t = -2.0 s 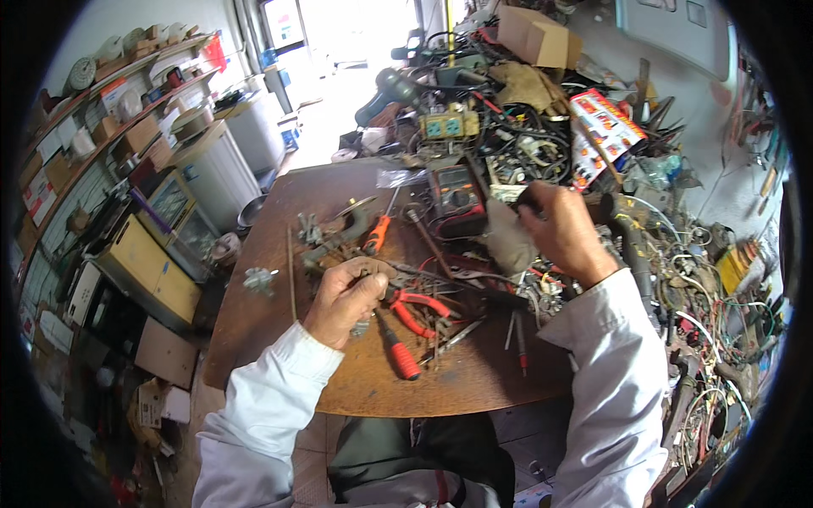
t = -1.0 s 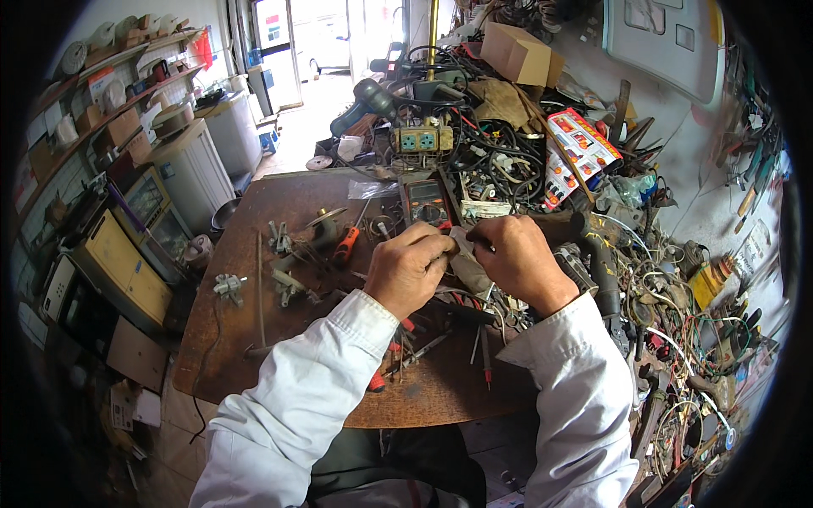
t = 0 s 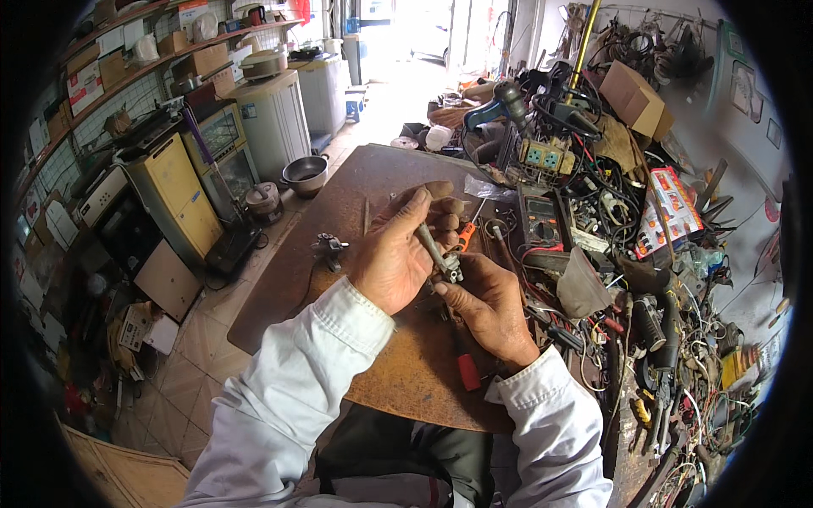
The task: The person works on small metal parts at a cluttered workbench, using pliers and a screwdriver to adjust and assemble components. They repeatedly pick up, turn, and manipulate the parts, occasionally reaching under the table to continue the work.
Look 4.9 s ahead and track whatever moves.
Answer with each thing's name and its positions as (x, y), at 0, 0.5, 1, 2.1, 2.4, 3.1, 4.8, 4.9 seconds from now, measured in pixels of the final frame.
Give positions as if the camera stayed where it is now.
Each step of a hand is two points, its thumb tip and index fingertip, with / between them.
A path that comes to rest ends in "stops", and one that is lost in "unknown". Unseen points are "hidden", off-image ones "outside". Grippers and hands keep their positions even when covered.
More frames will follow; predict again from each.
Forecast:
metal gas valve with brass stem: (441, 257) (451, 270) (415, 235) (398, 225) (412, 245) (443, 251) (450, 269) (450, 269)
steel adjustable wrench: hidden hidden hidden hidden hidden (534, 295) (474, 303) (474, 303)
left hand: (413, 191)/(444, 190) (425, 227)/(455, 219) (410, 206)/(429, 200) (389, 189)/(413, 190) (410, 203)/(432, 220) (447, 232)/(456, 254) (445, 276)/(451, 263) (445, 277)/(451, 264)
right hand: (438, 291)/(446, 260) (453, 297)/(450, 281) (518, 260)/(516, 256) (506, 421)/(525, 414) (532, 330)/(535, 325) (535, 304)/(540, 292) (478, 290)/(468, 310) (480, 290)/(471, 311)

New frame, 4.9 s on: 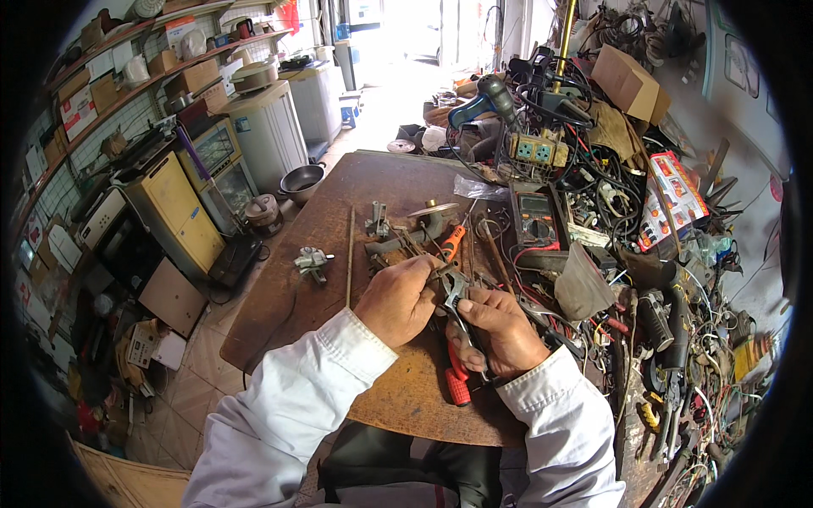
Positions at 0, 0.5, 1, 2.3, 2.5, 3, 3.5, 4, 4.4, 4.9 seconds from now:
metal gas valve with brass stem: (436, 276) (434, 288) (432, 297) (480, 380) (477, 370) (468, 334) (492, 364) (487, 376) (469, 307) (452, 302)
steel adjustable wrench: (460, 311) (454, 313) (446, 319) (478, 363) (484, 353) (497, 333) (495, 339) (494, 344) (450, 290) (489, 286)
left hand: (430, 285)/(437, 270) (441, 289)/(440, 278) (437, 296)/(422, 291) (475, 401)/(470, 397) (486, 360)/(486, 366) (481, 371)/(458, 372) (497, 364)/(473, 376) (490, 406)/(470, 395) (484, 321)/(464, 342) (477, 321)/(453, 328)
right hand: (465, 298)/(457, 320) (460, 303)/(457, 327) (447, 314)/(447, 345) (500, 345)/(504, 335) (480, 344)/(491, 341) (514, 338)/(514, 321) (484, 306)/(489, 296) (502, 310)/(495, 295) (499, 280)/(505, 268) (503, 292)/(496, 270)

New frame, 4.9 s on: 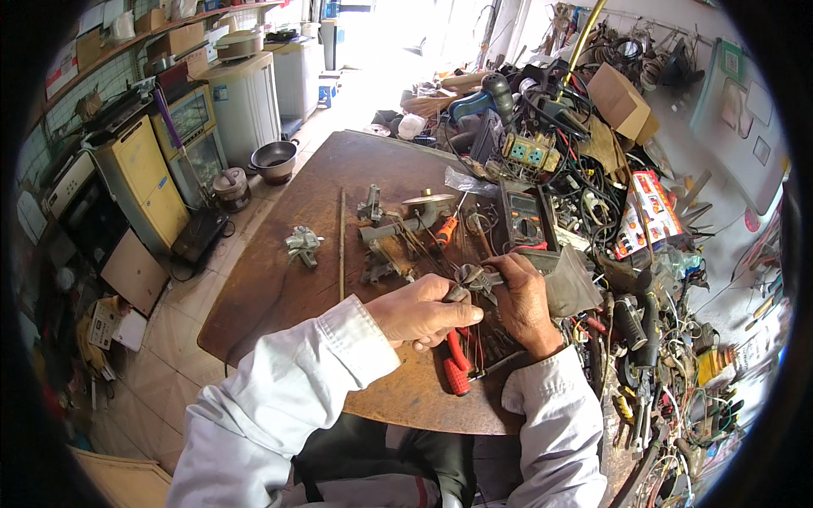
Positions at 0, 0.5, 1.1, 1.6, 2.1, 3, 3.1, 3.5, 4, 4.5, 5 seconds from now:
metal gas valve with brass stem: (457, 293) (446, 281) (457, 304) (457, 300) (451, 290) (448, 289) (445, 289) (440, 285) (440, 286) (426, 272) (424, 269)
steel adjustable wrench: (486, 279) (498, 279) (516, 275) stops
left hand: (482, 314)/(457, 320) (450, 292)/(457, 295) (457, 313)/(459, 301) (460, 310)/(456, 302) (465, 299)/(463, 297) (468, 301)/(469, 289) (464, 297)/(464, 283) (453, 293)/(453, 279) (450, 292)/(452, 278) (434, 258)/(442, 255) (415, 243)/(438, 245)
right hand: (494, 286)/(489, 264) (497, 289)/(508, 278) (485, 285)/(476, 309) (490, 288)/(479, 286) (485, 290)/(468, 283) (477, 294)/(469, 295) (475, 292)/(468, 290) (471, 297)/(470, 282) (473, 296)/(471, 284) (495, 276)/(493, 280) (488, 287)/(492, 284)

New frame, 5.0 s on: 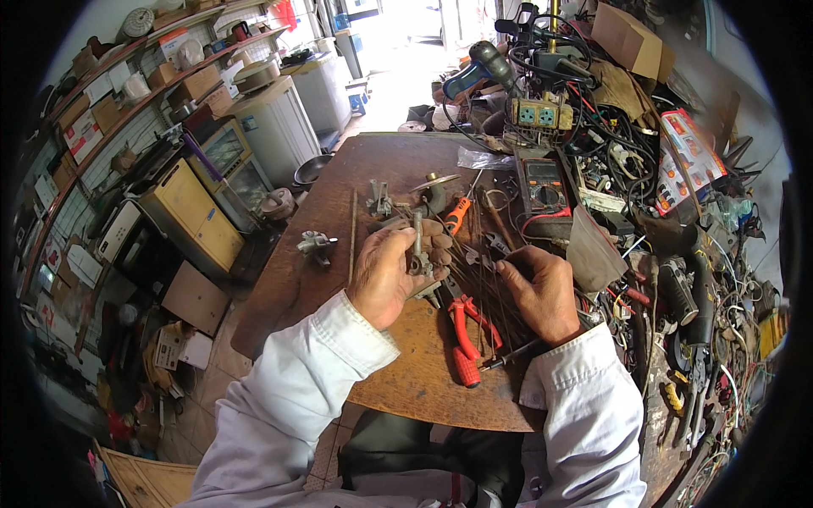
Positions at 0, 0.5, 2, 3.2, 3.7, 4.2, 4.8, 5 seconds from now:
metal gas valve with brass stem: (419, 254) (429, 252) (402, 280) stops
grey metal gas valve with flat bar: hidden hidden (390, 253) (402, 222) (405, 217) (393, 204) (386, 192) (385, 188)
left hand: (409, 229)/(438, 228) (427, 235)/(440, 230) (375, 223)/(378, 214) (379, 219)/(382, 203) (377, 211)/(382, 196) (357, 198)/(373, 191) (354, 199)/(359, 200) (353, 197)/(356, 199)
right hand: (504, 266)/(511, 263) (506, 271)/(512, 264) (568, 232)/(565, 232) (558, 239)/(558, 237) (553, 244)/(554, 244) (550, 246)/(552, 241) unknown

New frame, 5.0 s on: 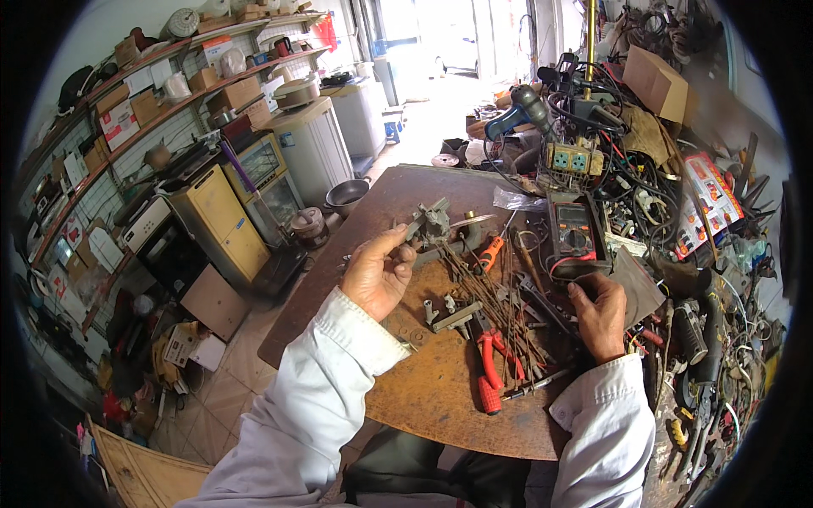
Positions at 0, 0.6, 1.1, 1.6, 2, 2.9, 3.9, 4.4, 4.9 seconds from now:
grey metal gas valve with flat bar: (431, 224) (455, 232) (497, 286) (505, 303) (505, 304) (517, 305) stops
left hand: (397, 228)/(399, 230) (418, 239)/(418, 240) (468, 280)/(465, 274) (483, 304)/(483, 282) (485, 307)/(486, 284) (487, 316)/(499, 269) (495, 316)/(496, 271) (496, 312)/(490, 272) (494, 312)/(489, 274)
right hand: (574, 287)/(575, 284) (572, 287)/(574, 286) (515, 315)/(520, 282) (512, 316)/(516, 286) (515, 315)/(516, 288) (535, 297)/(517, 309) (534, 298)/(510, 319) (533, 297)/(507, 318) (538, 293)/(514, 322)

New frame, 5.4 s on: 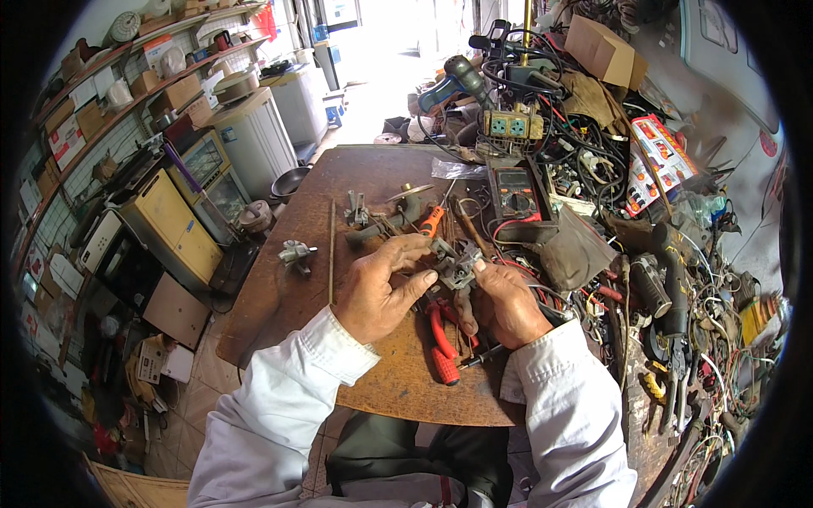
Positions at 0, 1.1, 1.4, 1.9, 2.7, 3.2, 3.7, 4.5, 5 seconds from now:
grey metal gas valve with flat bar: (455, 264) (456, 305) (441, 269) (443, 262) (442, 265) (436, 270) (447, 257) (443, 261) (416, 278)
left hand: (436, 277)/(426, 239) (456, 339)/(474, 270) (450, 294)/(435, 235) (434, 288)/(437, 230) (435, 288)/(440, 240) (427, 288)/(442, 249) (435, 280)/(418, 233) (437, 279)/(429, 256) (409, 252)/(430, 259)
right hand: (481, 254)/(463, 291) (474, 269)/(447, 306) (476, 263)/(453, 298) (461, 277)/(452, 292) (457, 280)/(451, 293) (450, 285)/(448, 300) (461, 273)/(454, 290) (454, 278)/(450, 298) (464, 275)/(456, 305)

